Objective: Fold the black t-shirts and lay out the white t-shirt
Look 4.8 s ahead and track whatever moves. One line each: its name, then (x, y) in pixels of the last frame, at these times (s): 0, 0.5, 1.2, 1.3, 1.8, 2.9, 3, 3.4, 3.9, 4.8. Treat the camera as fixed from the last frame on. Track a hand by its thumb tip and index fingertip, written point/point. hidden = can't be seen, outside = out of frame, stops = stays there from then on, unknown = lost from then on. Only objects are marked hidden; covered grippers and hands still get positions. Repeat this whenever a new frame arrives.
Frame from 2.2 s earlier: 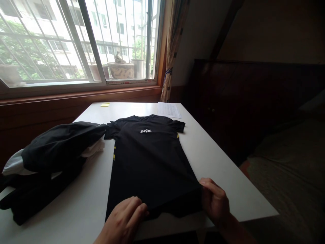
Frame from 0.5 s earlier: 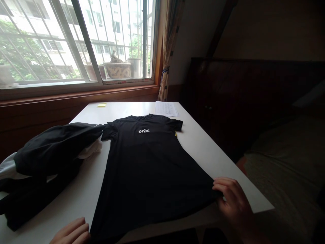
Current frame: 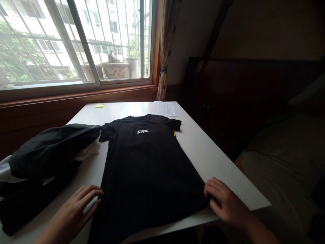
black t-shirt with white lettering: (144, 159) (144, 159) (144, 158) (145, 158) (146, 158) (146, 160) (146, 160) (147, 163) (148, 171) (149, 189)
left hand: (99, 203)/(104, 198) (109, 157)/(110, 154) (108, 150)/(108, 146) (109, 149)/(109, 144) (118, 151)/(118, 143) (126, 134)/(123, 129) (126, 135)/(123, 130) (131, 141)/(133, 136) (130, 164)/(134, 153) (133, 212)/(140, 191)
right hand: (214, 199)/(209, 200) (190, 153)/(188, 154) (181, 141)/(181, 142) (180, 138)/(180, 139) (176, 134)/(177, 134) (162, 133)/(163, 128) (163, 134)/(164, 129) (166, 137)/(166, 132) (169, 142)/(168, 137) (178, 161)/(177, 151)

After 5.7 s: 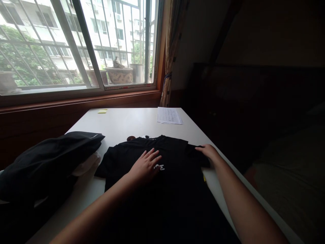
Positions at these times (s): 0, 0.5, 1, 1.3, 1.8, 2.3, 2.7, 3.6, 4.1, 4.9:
left hand: (160, 168)/(162, 157) (153, 150)/(153, 142) (154, 150)/(154, 141) (169, 152)/(173, 145) (179, 147)/(181, 142) (177, 147)/(181, 141) (178, 142)/(177, 136) (178, 140)/(178, 136) (182, 140)/(180, 136) (183, 143)/(180, 133)
right hand: (195, 148)/(198, 148) (204, 148)/(206, 148) (206, 143)/(207, 140) (203, 146)/(206, 141) (206, 148)/(210, 140) (184, 154)/(182, 143) (200, 164)/(195, 157) (201, 169)/(197, 166) (202, 168)/(198, 166) (204, 172)/(198, 170)

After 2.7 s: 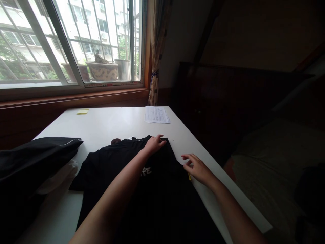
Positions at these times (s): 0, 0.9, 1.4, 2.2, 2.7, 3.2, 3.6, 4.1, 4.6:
left hand: (165, 142)/(163, 136) (164, 140)/(164, 136) (169, 139)/(167, 135) (169, 143)/(167, 133) (161, 149)/(161, 136) (160, 144)/(162, 138) (165, 146)/(168, 144) (168, 150)/(170, 144) (173, 154)/(173, 144)
right hand: (185, 164)/(181, 157) (186, 168)/(183, 166) (187, 167)/(184, 165) (189, 171)/(183, 170) (186, 171)/(183, 171) (185, 175)/(182, 176) (185, 167)/(185, 169) (186, 167)/(186, 168) (179, 176)/(183, 174)

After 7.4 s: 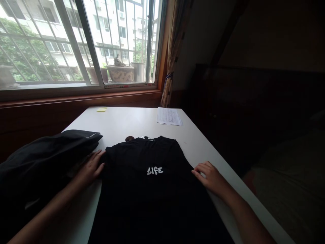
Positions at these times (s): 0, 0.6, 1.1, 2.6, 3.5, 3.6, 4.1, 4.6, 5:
black t-shirt with white lettering: (154, 211) (150, 211) (144, 209) (144, 205) (146, 205) stops
left hand: (106, 163)/(108, 152) (97, 166)/(97, 153) (96, 169)/(99, 157) (113, 192)/(121, 177) (104, 185)/(110, 184) (104, 186)/(110, 185) (100, 189)/(105, 189) (118, 196)/(124, 175) (115, 203)/(123, 182)
right hand: (193, 171)/(195, 176) (141, 156)/(140, 156) (107, 152)/(107, 149) (127, 149)/(129, 147) (126, 146)/(124, 138) (123, 146)/(121, 137) (120, 144)/(118, 141) (122, 143)/(118, 141) (122, 143)/(122, 139)

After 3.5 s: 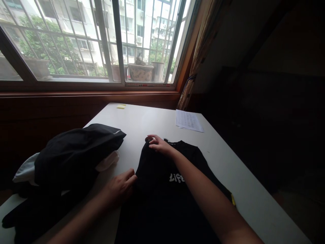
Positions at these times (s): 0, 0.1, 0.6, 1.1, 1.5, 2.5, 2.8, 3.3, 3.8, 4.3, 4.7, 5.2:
black t-shirt with white lettering: (174, 216) (174, 216) (172, 213) (173, 216) (172, 214) (172, 217) (173, 217) (173, 216) (173, 218) (175, 221) stops
left hand: (128, 185)/(134, 184) (128, 185)/(134, 185) (124, 187)/(130, 189) (142, 198)/(149, 178) (140, 206)/(148, 185) (127, 185)/(127, 183) (124, 183)/(126, 184) (121, 189)/(127, 190) (123, 189)/(126, 189) (129, 176)/(126, 181) (140, 152)/(140, 149) (156, 143)/(155, 142)
right hand: (149, 147)/(147, 138) (146, 146)/(144, 137) (141, 143)/(139, 140) (143, 143)/(139, 140) (143, 143)/(142, 139) (139, 168)/(138, 154) (138, 166)/(138, 152) (137, 157)/(137, 145) (141, 148)/(142, 138) (191, 142)/(187, 139) (192, 147)/(194, 146) (188, 146)/(187, 144)

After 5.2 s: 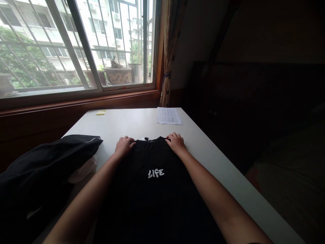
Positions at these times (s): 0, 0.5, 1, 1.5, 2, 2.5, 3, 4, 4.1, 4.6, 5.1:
black t-shirt with white lettering: (156, 213) (154, 208) (154, 205) (154, 206) (152, 205) (153, 204) (152, 204) (152, 207) (152, 208) (152, 208) (154, 209)
left hand: (135, 143)/(134, 143) (135, 141)/(134, 142) (133, 141)/(134, 138) (129, 141)/(130, 138) (129, 141)/(130, 138) (127, 142)/(128, 143) (127, 142)/(128, 143) (121, 140)/(121, 140) (120, 140)/(121, 140) (130, 137)/(132, 136) (164, 138)/(162, 135)
right hand: (166, 140)/(167, 139) (161, 136)/(161, 137) (161, 136)/(163, 135) (157, 136)/(157, 136) (138, 140)/(136, 140) (138, 138)/(138, 139) (134, 144)/(132, 143) (141, 145)/(138, 140) (147, 142)/(145, 137) (173, 146)/(170, 142) (174, 147)/(171, 143)

